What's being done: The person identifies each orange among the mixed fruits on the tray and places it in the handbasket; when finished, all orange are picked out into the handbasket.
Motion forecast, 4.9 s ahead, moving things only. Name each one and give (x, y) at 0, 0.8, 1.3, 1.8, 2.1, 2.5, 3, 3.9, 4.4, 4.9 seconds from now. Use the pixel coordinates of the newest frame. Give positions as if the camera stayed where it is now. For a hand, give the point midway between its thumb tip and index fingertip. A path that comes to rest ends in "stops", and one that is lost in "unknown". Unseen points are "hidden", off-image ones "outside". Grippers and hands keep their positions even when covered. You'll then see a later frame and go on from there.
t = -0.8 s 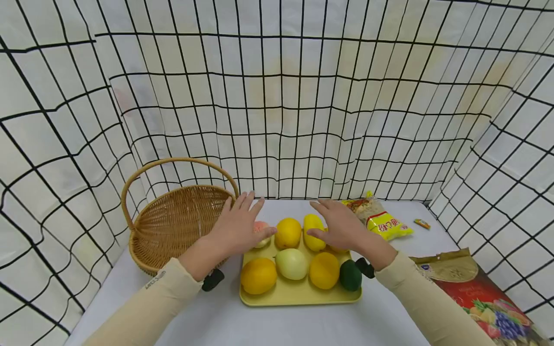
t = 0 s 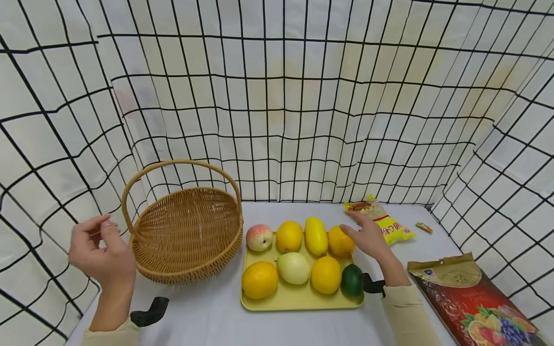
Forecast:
orange: (340, 241) (340, 241) (340, 240) (339, 239) (344, 229) (331, 224) (293, 227) (244, 232) (224, 232) (215, 236)
left hand: (99, 216) (120, 213) (123, 220) (122, 226) (125, 228) (127, 228) stops
right hand: (332, 217) (332, 223) (327, 230) (328, 234) (332, 224) (319, 216) (283, 221) (238, 224) (217, 225) (205, 230)

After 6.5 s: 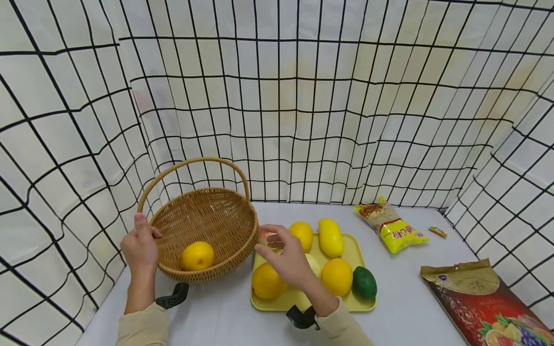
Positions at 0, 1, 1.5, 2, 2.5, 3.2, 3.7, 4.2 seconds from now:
orange: (268, 282) (268, 282) (271, 280) (269, 287) (269, 280) (280, 240) (270, 233) (255, 223)
right hand: (247, 237) (253, 261) (253, 272) (249, 282) (244, 276) (261, 230) (258, 224) (242, 218)

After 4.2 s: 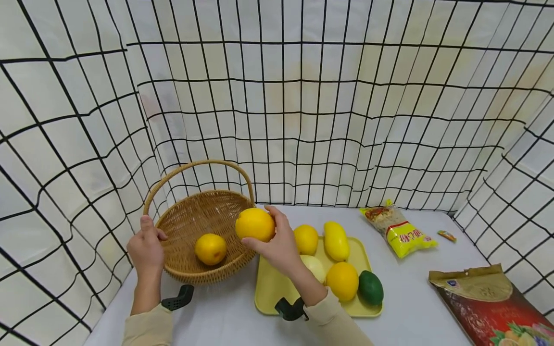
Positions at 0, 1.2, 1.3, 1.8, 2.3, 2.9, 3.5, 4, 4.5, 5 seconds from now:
orange: (255, 227) (232, 247) (222, 230) stops
right hand: (246, 220) (226, 232) (228, 232) (240, 238) (270, 252) (313, 257) (333, 261) (328, 268) (318, 277) (319, 277)

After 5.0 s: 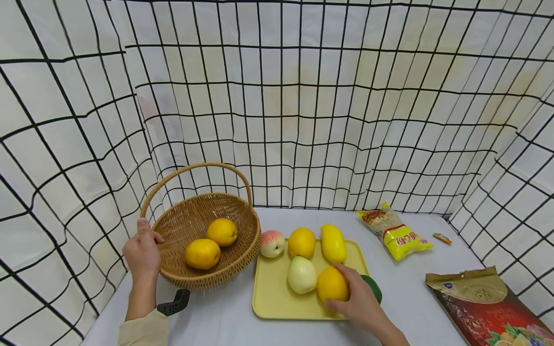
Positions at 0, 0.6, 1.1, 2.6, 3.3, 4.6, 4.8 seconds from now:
orange: (332, 286) (337, 268) (324, 255) (252, 232) (236, 241) (231, 252) (231, 252)
right hand: (317, 280) (322, 258) (310, 246) (243, 226) (222, 235) (237, 241) (249, 240)

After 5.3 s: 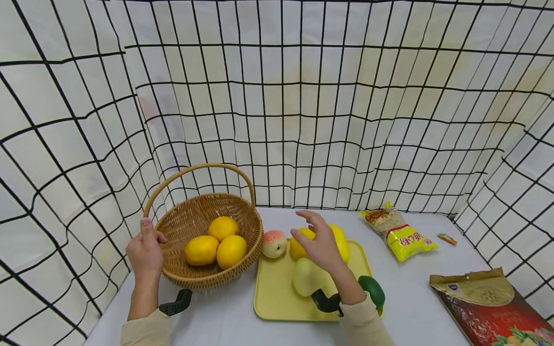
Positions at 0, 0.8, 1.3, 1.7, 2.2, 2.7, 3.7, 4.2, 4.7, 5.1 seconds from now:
orange: (299, 245) (299, 245) (302, 243) (303, 243) (305, 242) (309, 230) (281, 231) (252, 233) (232, 243) (220, 247)
right hand: (283, 221) (292, 227) (291, 234) (291, 236) (294, 235) (298, 223) (271, 226) (241, 228) (220, 237) (206, 241)

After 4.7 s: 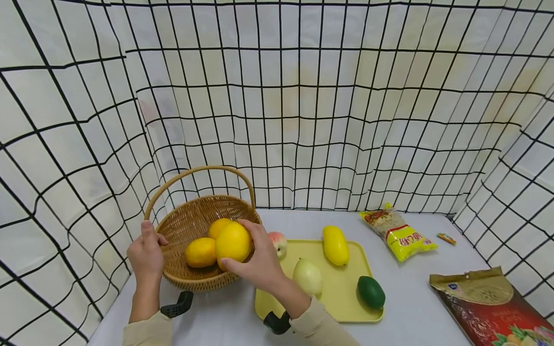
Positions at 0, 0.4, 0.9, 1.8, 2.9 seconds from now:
orange: (233, 244) (221, 248) (212, 254) (206, 265) (206, 265)
left hand: (147, 234) (147, 234) (148, 233) (147, 234) (135, 217)
right hand: (220, 238) (207, 243) (197, 250) (215, 256) (289, 228)

